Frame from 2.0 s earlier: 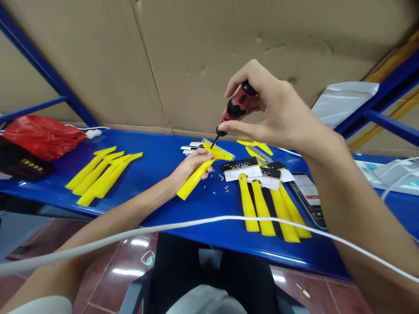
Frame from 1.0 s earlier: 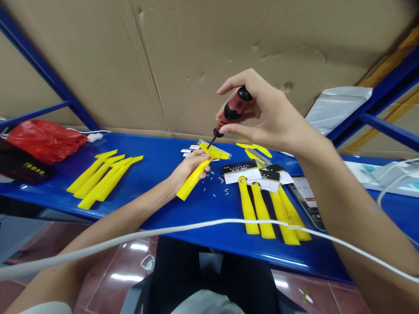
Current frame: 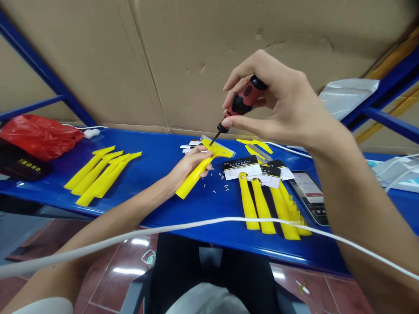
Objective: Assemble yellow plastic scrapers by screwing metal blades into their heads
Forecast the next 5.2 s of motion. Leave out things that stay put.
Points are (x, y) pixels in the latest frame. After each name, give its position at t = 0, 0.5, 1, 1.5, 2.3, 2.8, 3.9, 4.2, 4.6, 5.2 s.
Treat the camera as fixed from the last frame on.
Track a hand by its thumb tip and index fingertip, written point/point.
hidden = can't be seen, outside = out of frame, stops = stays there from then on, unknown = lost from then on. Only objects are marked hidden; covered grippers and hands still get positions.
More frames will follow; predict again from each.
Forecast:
red and black screwdriver: (238, 105) (242, 110) (242, 112) (241, 110) (239, 109) (241, 109) (238, 111) (240, 110) (236, 111) (236, 113)
right hand: (225, 135)/(224, 95) (233, 127)/(228, 107) (232, 134)/(230, 111) (230, 131)/(233, 110) (230, 131)/(234, 106) (231, 132)/(235, 105) (229, 137)/(227, 106) (229, 131)/(231, 104) (229, 131)/(231, 109) (229, 137)/(227, 116)

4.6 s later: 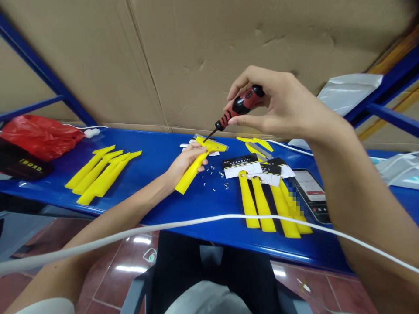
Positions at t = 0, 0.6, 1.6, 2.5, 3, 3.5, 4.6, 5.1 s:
red and black screwdriver: (236, 108) (235, 110) (237, 117) (225, 118) (253, 75) (252, 84) (234, 107) (308, 36)
yellow scraper with fitted blade: (195, 168) (197, 169) (182, 146) (203, 159) (208, 139) (207, 138) (206, 152) (259, 89)
left hand: (211, 149)/(201, 146) (213, 150)/(204, 147) (190, 135)/(183, 123) (214, 155)/(213, 144) (208, 143)/(217, 138) (205, 140)/(215, 140) (204, 140)/(210, 156) (201, 143)/(193, 136)
right hand: (229, 128)/(231, 106) (228, 135)/(227, 113) (237, 127)/(243, 122) (220, 138)/(248, 126) (232, 98)/(238, 107) (232, 105)/(245, 112) (226, 135)/(252, 123) (280, 68)/(334, 63)

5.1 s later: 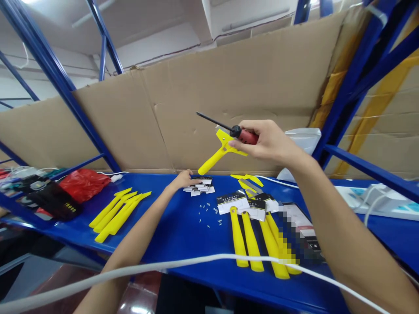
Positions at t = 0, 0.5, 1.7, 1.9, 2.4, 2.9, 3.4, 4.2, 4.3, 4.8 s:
red and black screwdriver: (236, 132) (237, 127) (229, 140) (225, 142) (220, 153) (222, 150) (223, 155) (231, 134) (228, 138) (224, 149)
yellow scraper with fitted blade: (219, 154) (215, 148) (214, 159) (207, 163) (207, 195) (206, 198) (211, 189) (199, 189) (200, 188) (196, 194)
black and white card sleeve: (195, 180) (198, 172) (208, 167) (207, 163) (217, 172) (214, 175) (222, 174) (204, 159) (203, 161) (206, 158)
left hand: (201, 182)/(194, 176) (197, 174)/(194, 171) (203, 175)/(204, 173) (210, 172)/(200, 159) (219, 178)/(219, 183) (214, 175)/(215, 185) (227, 188)/(217, 178) (197, 165)/(206, 181) (197, 165)/(206, 181) (206, 169)/(202, 191)
right hand: (227, 145)/(254, 141) (229, 138)/(243, 139) (220, 152)/(243, 150) (215, 157)/(241, 153) (221, 165)/(237, 161) (216, 164)/(231, 162) (227, 168)/(235, 163) (217, 150)/(224, 146) (215, 155)/(222, 151) (225, 163)/(217, 159)

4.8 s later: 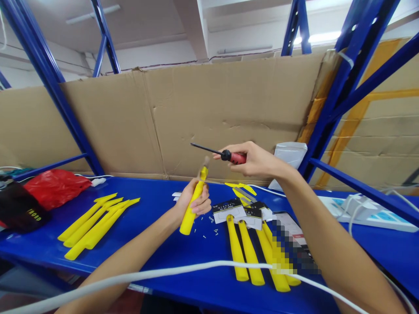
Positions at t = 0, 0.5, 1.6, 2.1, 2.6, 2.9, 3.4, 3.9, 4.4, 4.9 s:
red and black screwdriver: (226, 155) (216, 166) (236, 150) (222, 177) (227, 187) (231, 192) (233, 193) (233, 194) (227, 197) (219, 197)
yellow scraper with fitted blade: (194, 201) (192, 203) (220, 210) (229, 233) (223, 238) (225, 238) (227, 240) (229, 240) (224, 246) (217, 245)
black and white card sleeve: (206, 163) (202, 176) (228, 173) (226, 198) (226, 207) (231, 210) (235, 210) (236, 211) (229, 214) (219, 214)
left hand: (205, 175)/(201, 197) (206, 184)/(195, 197) (221, 221)/(219, 209) (231, 212)/(229, 200) (211, 208)/(213, 206) (212, 247)/(225, 239) (205, 255)/(217, 228) (219, 239)/(224, 217) (204, 235)/(209, 214) (194, 227)/(203, 211)
right hand: (226, 169)/(218, 164) (213, 185)/(208, 171) (228, 171)/(236, 164) (223, 195)/(228, 191) (224, 204)/(230, 199) (228, 207)/(239, 202) (234, 205)/(248, 196) (234, 205)/(248, 196) (229, 207)/(238, 202) (219, 208)/(227, 202)

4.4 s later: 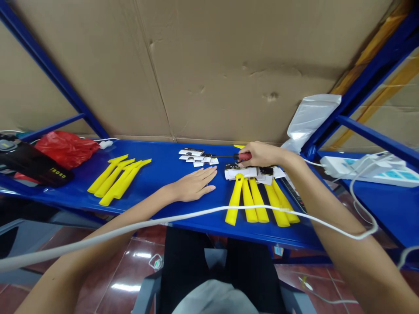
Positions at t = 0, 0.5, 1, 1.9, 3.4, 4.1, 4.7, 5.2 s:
red and black screwdriver: (238, 157) (230, 157) (246, 144) (298, 136) (265, 135) (258, 134) (270, 96) (225, 137)
black and white card sleeve: (240, 172) (230, 172) stops
yellow scraper handle: (128, 177) (128, 177) (128, 177) (131, 175) (202, 147) (195, 150) (200, 161) (202, 172)
metal scraper blade: hidden hidden hidden hidden hidden (255, 146) (248, 113) (219, 151)
left hand: (216, 189)/(219, 173) (206, 182)/(213, 170) (204, 180)/(210, 171) (133, 175)/(133, 173) (208, 134)/(205, 137) (199, 140)/(199, 141) (211, 151)/(212, 150) (221, 155)/(220, 159)
right hand: (240, 166)/(249, 161) (230, 167)/(238, 162) (239, 153)/(253, 154) (280, 139)/(287, 137) (259, 149)/(272, 145) (253, 150)/(263, 144) (243, 117)/(265, 116) (218, 161)/(229, 151)

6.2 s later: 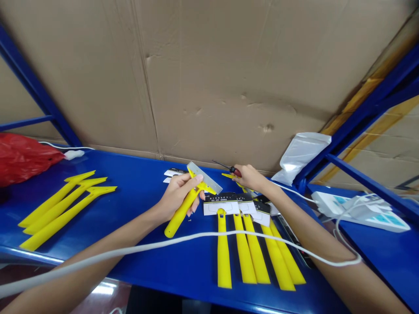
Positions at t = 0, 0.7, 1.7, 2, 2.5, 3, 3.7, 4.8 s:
red and black screwdriver: (233, 170) (292, 125) (256, 142) (227, 160) (218, 168) (221, 173) (229, 192) (233, 188)
yellow scraper handle: (187, 205) (187, 207) (188, 215) (190, 210) (192, 208) (194, 211) (197, 237) (200, 236)
metal scraper blade: (205, 177) (208, 181) (210, 184) (213, 186) (199, 172) (203, 172) (229, 212) (233, 210)
small yellow clamp plate: (229, 176) (259, 136) (225, 156) (206, 173) (202, 179) (204, 180) (224, 213) (224, 207)
left hand: (204, 174)/(201, 188) (210, 178)/(207, 189) (212, 182)/(209, 191) (209, 179)/(206, 187) (206, 181)/(204, 184) (211, 183)/(209, 192) (229, 215)/(223, 233) (223, 211)/(225, 225)
right hand: (234, 178)/(235, 177) (258, 138)/(271, 135) (232, 155)/(240, 155) (209, 170)/(220, 173) (202, 173)/(224, 180) (206, 178)/(230, 186) (217, 198)/(236, 205) (218, 196)/(231, 200)

